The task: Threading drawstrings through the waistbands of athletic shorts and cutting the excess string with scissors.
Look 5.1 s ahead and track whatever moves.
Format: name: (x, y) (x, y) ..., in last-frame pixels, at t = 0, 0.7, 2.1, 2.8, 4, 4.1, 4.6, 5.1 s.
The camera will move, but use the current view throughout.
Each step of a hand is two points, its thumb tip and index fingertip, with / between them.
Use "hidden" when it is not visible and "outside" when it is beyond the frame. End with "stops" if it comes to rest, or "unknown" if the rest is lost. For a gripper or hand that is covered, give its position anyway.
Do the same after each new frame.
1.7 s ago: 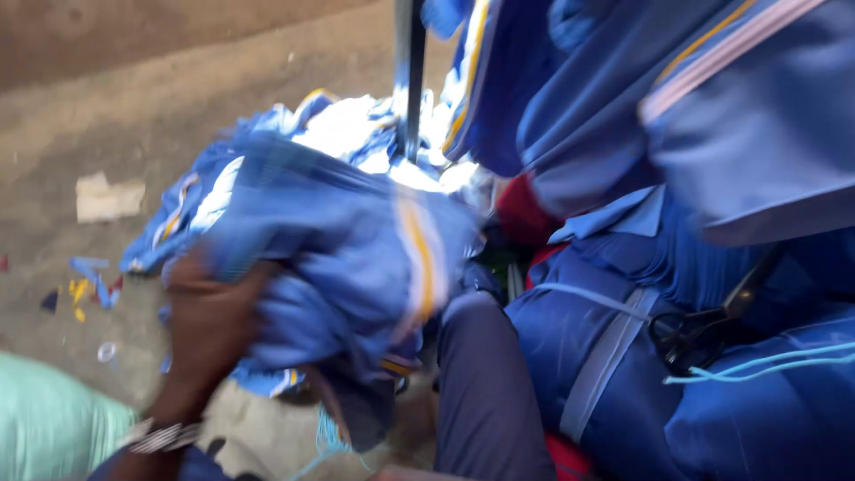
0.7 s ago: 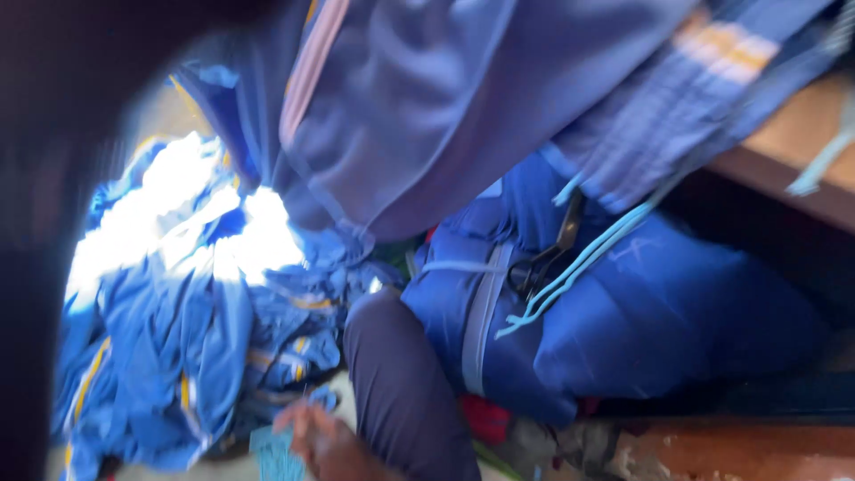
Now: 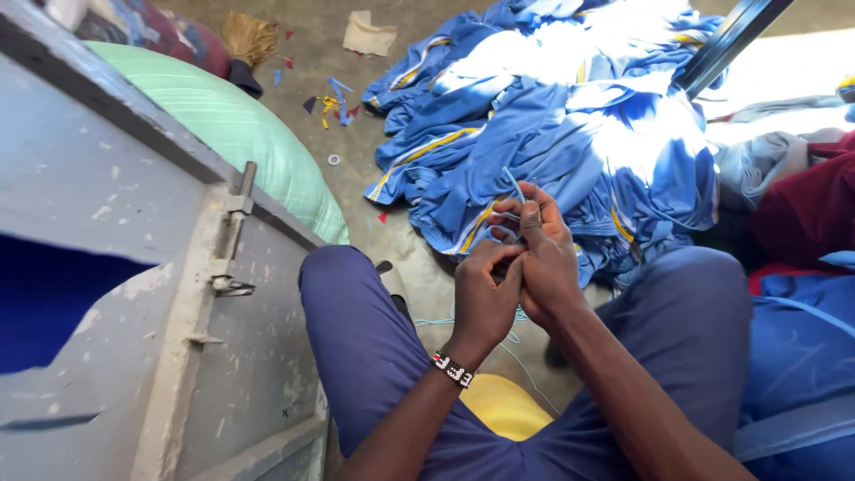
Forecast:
blue athletic shorts with yellow and white stripes: (561, 154) (561, 154) (561, 154) (561, 154) (561, 154) (561, 154) (552, 151) (598, 168)
light blue drawstring: (516, 191) (492, 146) (498, 150) (500, 158) (546, 199) (554, 211) (660, 143) (696, 139)
thin metal threading needle: (518, 230) (508, 174) (499, 179) (492, 186) (549, 166) (570, 155) hidden hidden
left hand: (525, 257)/(527, 251) (512, 178)/(518, 180) (502, 155)/(498, 156) (502, 160)/(497, 161) (553, 165)/(550, 144) (557, 156)/(558, 132) (598, 124)/(567, 107) (586, 224)/(570, 237)
right hand: (529, 205)/(521, 190) (493, 137)/(489, 131) (501, 139)/(501, 141) (498, 151)/(500, 150) (552, 149)/(558, 170) (573, 140)/(582, 170) (698, 86)/(682, 104) (596, 186)/(617, 168)

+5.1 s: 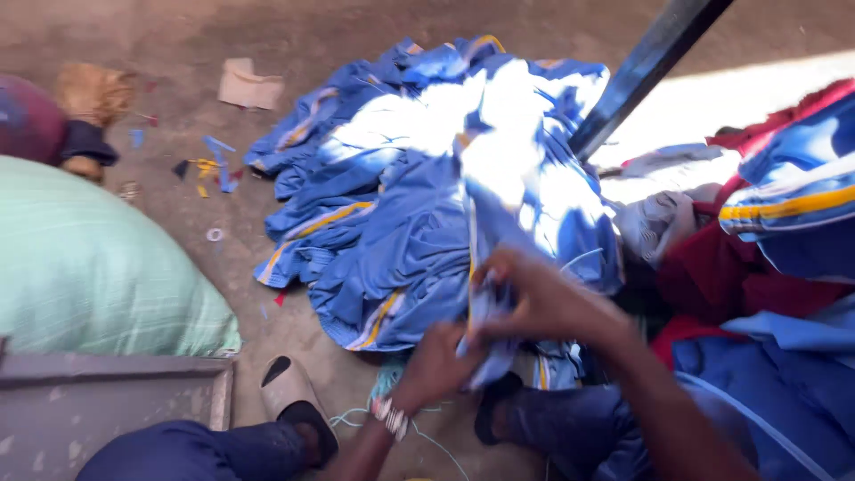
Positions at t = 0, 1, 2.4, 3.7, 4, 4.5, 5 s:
blue athletic shorts with yellow and white stripes: (494, 254) (391, 392) (422, 348) (396, 402) (396, 401) (401, 406) (408, 408)
light blue drawstring: (581, 259) outside hidden outside outside outside outside
thin metal threading needle: hidden hidden hidden (388, 415) (390, 414) (391, 428) (403, 426)
left hand: (482, 339)/(466, 354) outside (292, 439)/(281, 437) (361, 473)/(363, 409) outside/(366, 407) outside/(379, 410) outside/(386, 414)
right hand: (479, 316)/(502, 288) (511, 377)/(548, 388) (485, 319)/(516, 317) (407, 388)/(460, 434) (413, 383)/(463, 438) (408, 395)/(462, 436) (422, 386)/(464, 431)

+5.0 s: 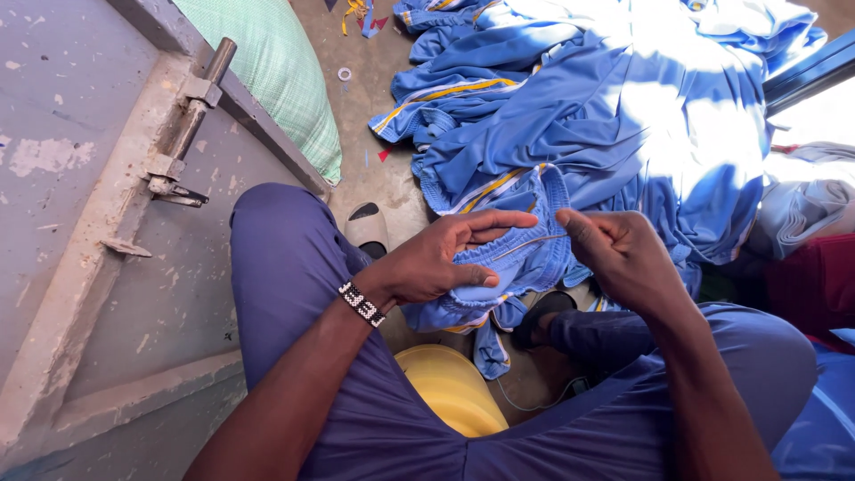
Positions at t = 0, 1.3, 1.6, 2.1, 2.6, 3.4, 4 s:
blue athletic shorts with yellow and white stripes: (518, 247) (528, 214) (532, 247) (521, 249) (518, 245) (529, 250) (510, 243)
light blue drawstring: (528, 405) (525, 371) (539, 345) (560, 300) (525, 384) (540, 371) (530, 385)
thin metal threading needle: (534, 240) (583, 122) (526, 148) (539, 148) (547, 212) (542, 218) (521, 209)
left hand: (506, 282)/(534, 217) (440, 216)/(480, 181) (528, 245)/(541, 173) (506, 238)/(542, 205) (508, 246)/(542, 200) (516, 249)/(550, 201) (521, 231)/(541, 200)
right hand: (570, 210)/(591, 263) (625, 122)/(601, 181) (572, 143)/(559, 204) (579, 142)/(559, 193) (583, 203)/(627, 245) (557, 193)/(577, 229) (515, 218)/(546, 185)

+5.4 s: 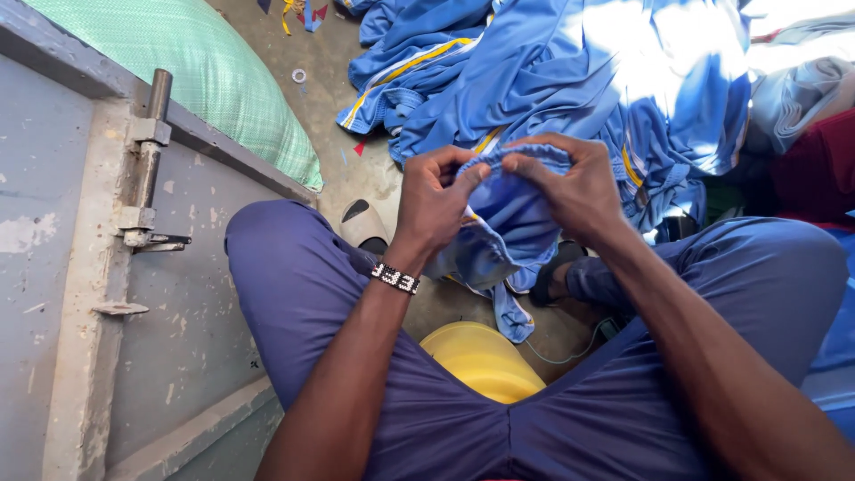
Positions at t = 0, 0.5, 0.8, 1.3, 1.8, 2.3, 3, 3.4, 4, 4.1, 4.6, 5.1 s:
blue athletic shorts with yellow and white stripes: (510, 214) (525, 196) (510, 207) (512, 215) (522, 194) (509, 191) (515, 180) (522, 168) (510, 184) (508, 175) (537, 132) (557, 196)
light blue drawstring: (558, 359) (560, 360) (557, 359) (559, 358) (560, 360) (557, 349) (553, 339) (556, 348) (551, 345) (546, 343) (549, 345) (552, 362)
left hand: (487, 170)/(487, 163) (505, 169)/(498, 168) (493, 164)/(487, 164) (501, 173)/(500, 184) (453, 165)/(437, 194) (510, 153)/(504, 146) (514, 142)/(509, 148) (481, 159)/(491, 133) (506, 153)/(495, 144) (506, 129)/(494, 147) (456, 104)/(429, 152) (423, 229)/(416, 279)
right hand: (503, 159)/(506, 139) (566, 128)/(581, 132) (506, 156)/(515, 138) (510, 158)/(512, 165) (613, 133)/(634, 141) (495, 120)/(496, 113) (501, 135)/(490, 115) (547, 107)/(560, 103) (494, 121)/(504, 131) (523, 89)/(499, 125) (634, 72)/(627, 82) (697, 92)/(710, 78)

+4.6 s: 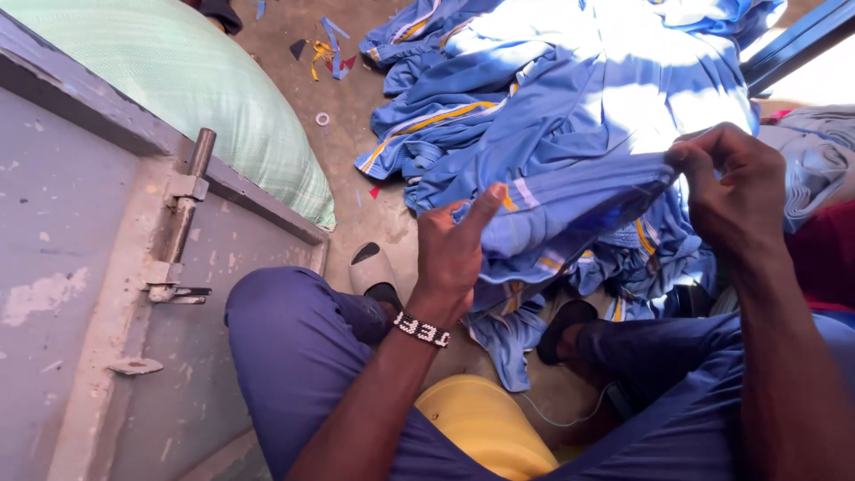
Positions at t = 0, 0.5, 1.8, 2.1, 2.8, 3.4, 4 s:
blue athletic shorts with yellow and white stripes: (568, 214) (585, 278) (605, 376) (580, 367) (588, 373) (592, 363) (591, 365)
light blue drawstring: (564, 422) (566, 440) (627, 409) stops
black-handled tailor's scissors: hidden hidden hidden outside (803, 457) (736, 384) (725, 380)
left hand: (495, 186)/(463, 227) (465, 320)/(453, 368) (606, 373)/(665, 341) (621, 346)/(625, 346) (652, 312)/(649, 312) (660, 261)/(648, 268) (661, 262)/(649, 266)
right hand: (661, 164)/(654, 173) (717, 182)/(730, 171) unknown

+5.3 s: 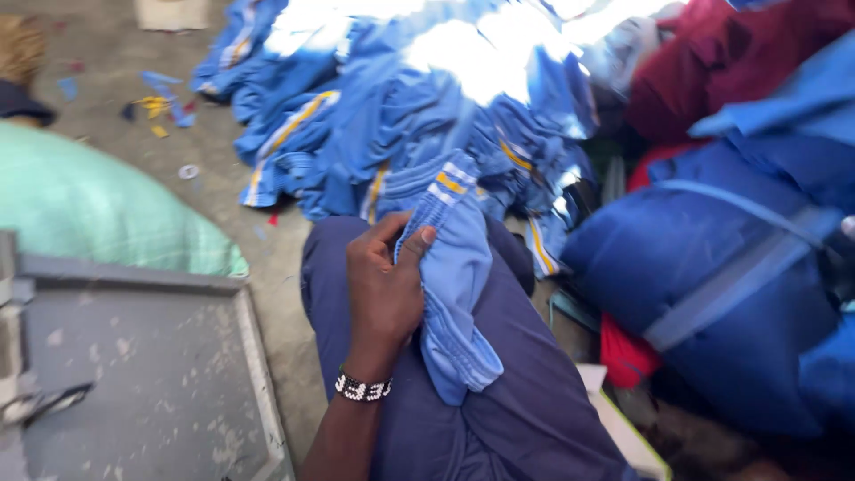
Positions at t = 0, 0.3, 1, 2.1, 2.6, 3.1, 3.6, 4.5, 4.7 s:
blue athletic shorts with yellow and white stripes: (448, 261) (403, 238) (357, 179) (411, 179) (378, 195) (375, 187) (366, 156) (377, 192) (382, 203)
light blue drawstring: hidden hidden (475, 325) (497, 333) (487, 328) (483, 331) (456, 221) (480, 331) (482, 331)
left hand: (432, 226)/(435, 217) (402, 198)/(408, 196) (336, 147)/(333, 140) (367, 160)/(368, 160) (373, 153)/(373, 170) (326, 142)/(328, 197) (307, 141)/(304, 188) (342, 166)/(339, 164) (364, 174)/(359, 171)

